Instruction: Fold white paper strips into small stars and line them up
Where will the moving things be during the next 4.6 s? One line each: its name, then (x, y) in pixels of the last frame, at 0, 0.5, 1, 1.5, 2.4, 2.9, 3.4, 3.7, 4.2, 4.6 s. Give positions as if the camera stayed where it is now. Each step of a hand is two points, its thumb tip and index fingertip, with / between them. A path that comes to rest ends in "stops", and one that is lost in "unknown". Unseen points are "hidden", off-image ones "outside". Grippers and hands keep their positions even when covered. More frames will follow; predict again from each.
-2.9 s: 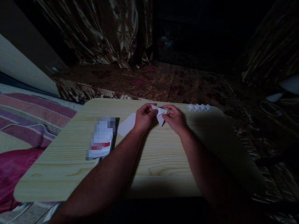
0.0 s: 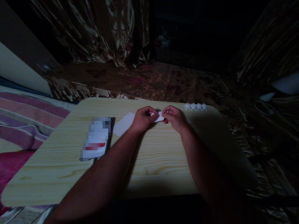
left hand: (160, 116)/(157, 115) (159, 116)/(158, 112) (160, 115)/(158, 117) (159, 116)/(157, 118) (155, 110)/(153, 112) (158, 112)/(156, 113) stops
right hand: (162, 114)/(164, 113) (162, 116)/(162, 110) (162, 114)/(161, 113) (162, 114)/(163, 114) (170, 108)/(170, 109) (162, 113)/(163, 115) (160, 114)/(162, 113) stops

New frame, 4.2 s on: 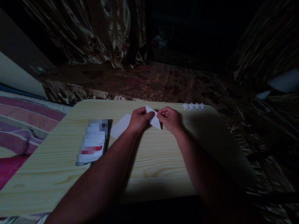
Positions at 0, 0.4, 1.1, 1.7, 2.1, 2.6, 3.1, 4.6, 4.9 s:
left hand: (155, 113)/(153, 114) (155, 113)/(153, 114) (154, 113)/(154, 112) (156, 114)/(155, 114) (157, 115)/(155, 116) (156, 115)/(154, 117) (156, 114)/(153, 116) (152, 112)/(148, 112) (144, 107)/(143, 109)

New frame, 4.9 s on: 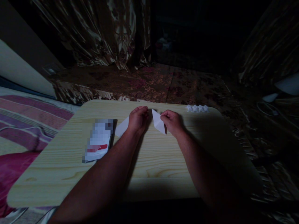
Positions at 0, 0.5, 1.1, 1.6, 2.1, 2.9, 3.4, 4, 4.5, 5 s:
folded white paper: (158, 121) (158, 121) (158, 122) (161, 115) (159, 114) stops
left hand: (148, 108)/(147, 110) (156, 114)/(153, 115) (153, 111)/(151, 113) (159, 115)/(157, 114) (158, 114)/(157, 112) (159, 113)/(158, 114) (158, 113)/(158, 115) (156, 114)/(155, 116) (157, 113)/(157, 114) (157, 113)/(157, 113)
right hand: (161, 117)/(161, 118) (161, 117)/(162, 117) (160, 118)/(161, 118) (164, 112)/(165, 114) (164, 112)/(166, 111) (163, 111)/(164, 114) (163, 112)/(164, 115) (161, 114)/(162, 116) stops

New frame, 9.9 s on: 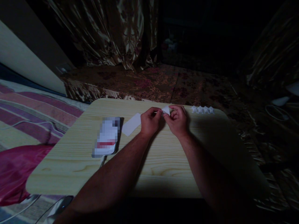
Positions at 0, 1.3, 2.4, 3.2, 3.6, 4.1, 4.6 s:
folded white paper: (166, 111) hidden (164, 118) (162, 118) stops

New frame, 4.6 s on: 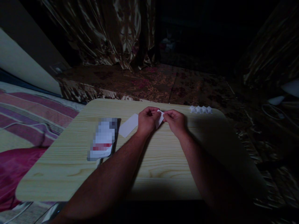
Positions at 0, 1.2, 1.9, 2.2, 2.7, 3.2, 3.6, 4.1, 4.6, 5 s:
left hand: (161, 112)/(159, 110) (162, 113)/(160, 113) (162, 113)/(159, 113) (161, 113)/(159, 113) (160, 114)/(158, 113) (162, 113)/(160, 114) (161, 114)/(160, 115) (163, 115)/(160, 117) stops

